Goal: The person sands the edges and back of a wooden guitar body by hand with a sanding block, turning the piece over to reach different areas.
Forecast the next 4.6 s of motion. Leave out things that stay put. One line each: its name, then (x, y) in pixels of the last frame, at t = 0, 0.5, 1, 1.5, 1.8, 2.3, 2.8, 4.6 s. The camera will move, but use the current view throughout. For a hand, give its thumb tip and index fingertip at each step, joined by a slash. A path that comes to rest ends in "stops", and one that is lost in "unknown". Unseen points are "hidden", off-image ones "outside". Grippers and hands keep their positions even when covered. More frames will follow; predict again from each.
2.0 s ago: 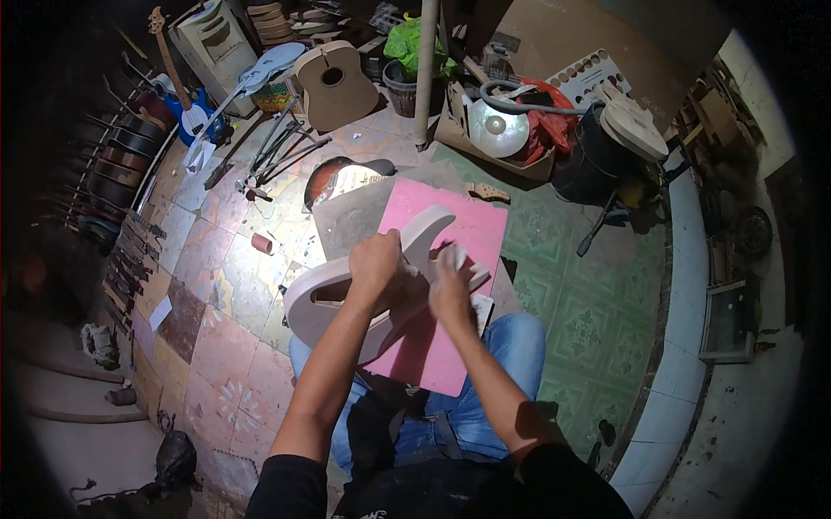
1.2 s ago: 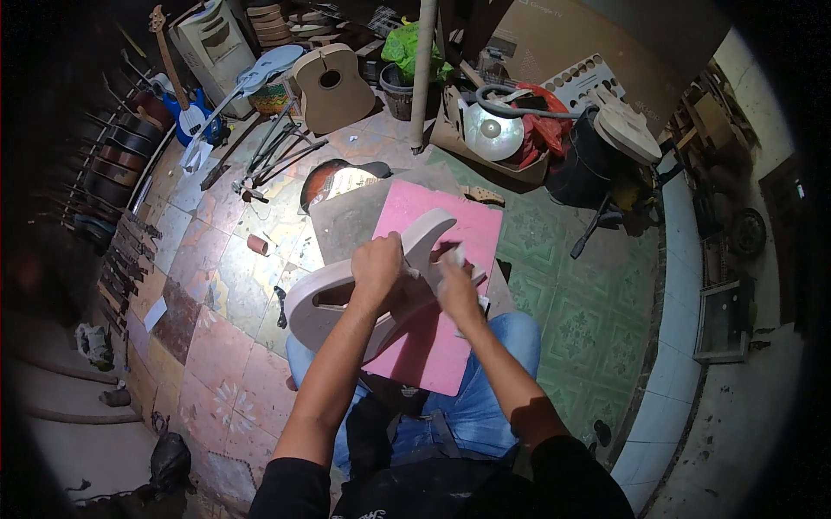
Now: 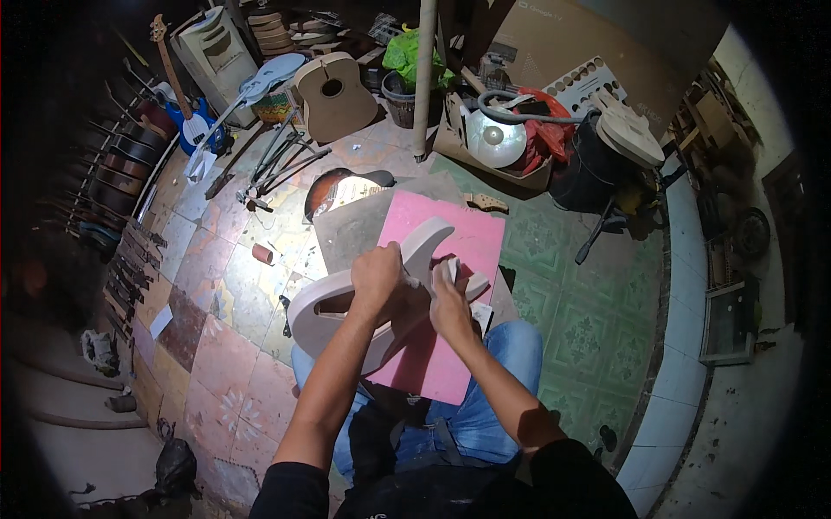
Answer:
unfinished wooden electric guitar body: (378, 304) (386, 305) (394, 312) (389, 316) (390, 313) (374, 309) (379, 303) (407, 316)
brown sandpaper piece: (448, 270) (471, 271) (477, 278) (469, 289) (468, 286) (446, 278) (454, 267) (501, 266)
left hand: (394, 258)/(390, 256) (404, 265)/(399, 264) (414, 281)/(411, 278) (411, 280)/(408, 277) (411, 274)/(407, 273) (397, 259)/(393, 259) (395, 259)/(392, 257) (348, 288)/(313, 260)
right hand: (448, 287)/(445, 260) (468, 296)/(463, 272) (472, 289)/(469, 289) (465, 297)/(461, 292) (467, 297)/(462, 288) (444, 297)/(444, 266) (448, 292)/(450, 260) (528, 274)/(501, 271)

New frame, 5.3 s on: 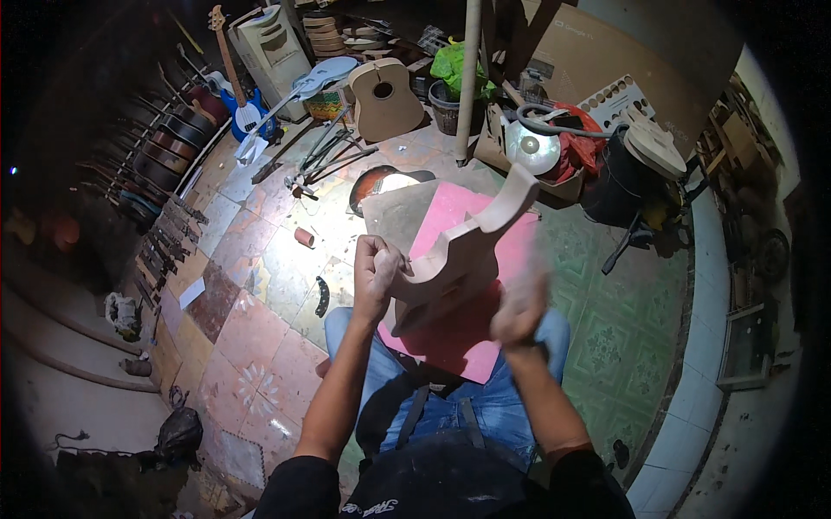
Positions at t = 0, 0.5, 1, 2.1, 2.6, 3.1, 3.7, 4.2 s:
unfinished wooden electric guitar body: (445, 270) (460, 261) (474, 266) (476, 263) (482, 259) (481, 256) (470, 257) (475, 258)
brown sandpaper piece: (530, 272) (509, 260) (488, 247) (474, 259) (494, 213) (480, 285) (460, 264) (467, 265)
left hand: (398, 256)/(390, 250) (413, 257)/(422, 260) (464, 236)/(471, 245) (442, 250)/(445, 263) (455, 246)/(459, 260) (458, 242)/(453, 235) (441, 244)/(441, 220) (436, 251)/(436, 221)
right hand: (519, 277)/(533, 240) (448, 313)/(450, 261) (479, 293)/(491, 244) (495, 296)/(472, 263) (493, 249)/(480, 220) (489, 307)/(469, 267) (471, 312)/(462, 256) (470, 313)/(461, 262)

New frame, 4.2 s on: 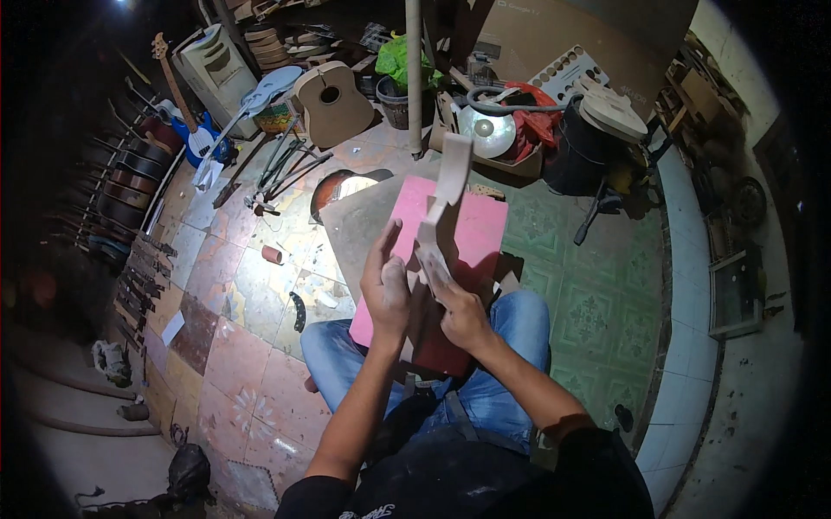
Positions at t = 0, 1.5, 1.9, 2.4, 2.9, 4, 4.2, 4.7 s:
unfinished wooden electric guitar body: (432, 257) (421, 260) (406, 264) (402, 267) (417, 252) (474, 256) (474, 247) (459, 241)
brown sandpaper piece: (427, 265) (433, 183) (394, 195) (391, 196) (454, 176) (476, 176) (469, 178) (444, 181)
left hand: (391, 257)/(388, 225) (362, 242)/(357, 236) (377, 260)/(326, 262) (365, 264)/(326, 255) (401, 303)/(371, 282) (486, 316)/(471, 281) (481, 301)/(470, 267) (477, 265)/(457, 250)
right hand: (438, 312)/(421, 263) (450, 203)/(439, 183) (412, 209)/(407, 195) (409, 207)/(403, 194) (473, 183)/(461, 170) (494, 188)/(481, 179) (486, 190)/(472, 180) (453, 191)/(442, 183)

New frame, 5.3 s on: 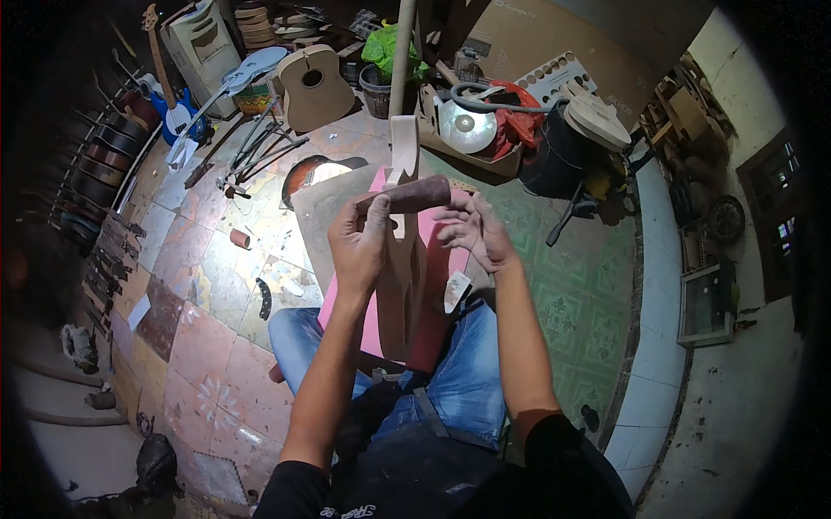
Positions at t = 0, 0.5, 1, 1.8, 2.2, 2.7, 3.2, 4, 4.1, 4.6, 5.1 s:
unfinished wooden electric guitar body: (403, 257) (403, 249) (416, 265) (413, 261) (408, 267) (414, 251) (421, 248) (408, 274) (403, 274) (403, 268) (407, 263)
brown sandpaper piece: (408, 197) (406, 201) (440, 227) (451, 243) (443, 287) (472, 245) (431, 186) (480, 215) (457, 241) (475, 209) (464, 217)
white sanding block: (456, 291) (452, 272) (455, 236) (454, 246) (443, 281) (461, 234) (420, 180) (487, 211) (465, 235) (481, 206) (469, 212)
left hand: (383, 202)/(387, 198) (368, 201)/(373, 201) (425, 219)/(422, 218) (439, 243)/(405, 210) (427, 286)/(398, 208) (447, 268)/(393, 215) (419, 317)/(392, 281) (404, 304)/(409, 259) (400, 301)/(404, 256) (394, 292)/(405, 256) (389, 284)/(400, 251)
right hand: (458, 209)/(439, 211) (445, 272)/(466, 254) (513, 248)/(449, 200) (482, 238)/(445, 218) (467, 292)/(443, 253) (468, 271)/(460, 210) (423, 207)/(420, 165) (471, 228)/(480, 206) (457, 250)/(465, 225) (464, 228)/(472, 206) (458, 224)/(464, 205)

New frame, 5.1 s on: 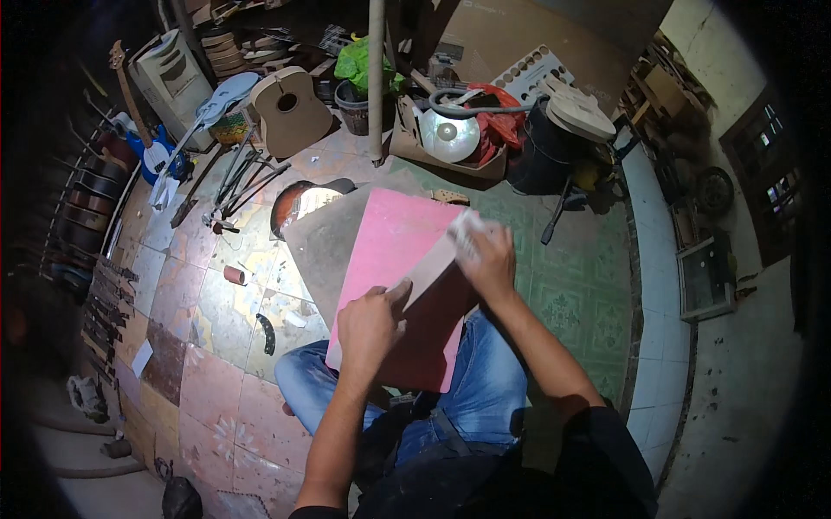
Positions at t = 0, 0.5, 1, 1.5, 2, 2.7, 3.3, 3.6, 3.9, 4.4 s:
unfinished wooden electric guitar body: (413, 296) (399, 289) (397, 287) (414, 305) (408, 316) (411, 329) (412, 325) (415, 315) (416, 313) (422, 311)
brown sandpaper piece: (465, 240) (427, 264) (453, 230) (477, 226) (470, 262) (485, 250) (479, 265) (471, 259) (473, 244) (496, 221)
white sanding block: (469, 234) (428, 260) (456, 225) (481, 222) (473, 257) (489, 244) (482, 256) (473, 252) (477, 237) (503, 222)
left hand: (397, 319)/(404, 285) (377, 307)/(390, 274) (378, 308)/(389, 276) (411, 333)/(407, 288) (419, 340)/(416, 300) (444, 352)/(442, 314) (430, 347)/(429, 302) (419, 338)/(419, 295) stops
right hand: (459, 248)/(464, 227) (431, 261)/(438, 245) (445, 242)/(455, 226) (471, 248)/(475, 223) (467, 268)/(469, 243) (485, 266)/(486, 250) (476, 277)/(480, 251) (466, 276)/(469, 253) (471, 251)/(481, 229) (483, 233)/(492, 219)

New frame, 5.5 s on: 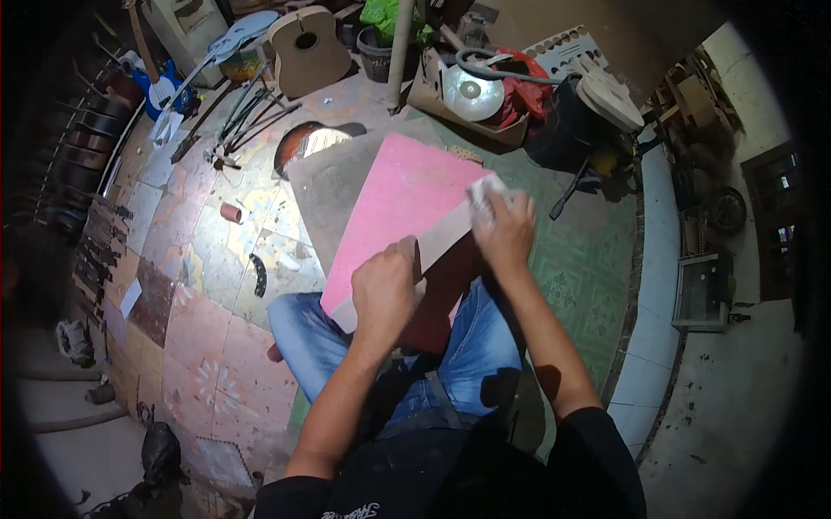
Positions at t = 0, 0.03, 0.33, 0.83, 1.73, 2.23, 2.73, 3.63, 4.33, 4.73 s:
unfinished wooden electric guitar body: (415, 263) (417, 262) (419, 260) (417, 260) (407, 238) (392, 238) (401, 250) (395, 245) (399, 257) (418, 275)
brown sandpaper piece: (482, 204) (485, 197) (500, 189) (499, 194) (438, 218) (392, 250) (391, 273) hidden (459, 200) (441, 273)
white sanding block: (486, 197) (490, 193) (505, 184) (503, 187) (442, 214) (393, 243) (395, 268) (393, 239) (463, 196) (444, 268)
left hand: (416, 282)/(413, 243) (416, 283)/(412, 246) (418, 281)/(410, 256) (418, 278)/(409, 254) (389, 251)/(381, 227) (365, 271)/(344, 242) (379, 274)/(364, 247) (374, 283)/(355, 242) (387, 289)/(369, 252) (430, 329)/(412, 296)
right hand: (470, 225)/(478, 200) (470, 223)/(479, 198) (481, 215)/(487, 189) (484, 208)/(492, 183) (419, 236)/(433, 215) (397, 254)/(407, 227) (399, 270)/(406, 244) (400, 254)/(412, 237) (449, 218)/(462, 204) (449, 278)/(454, 253)

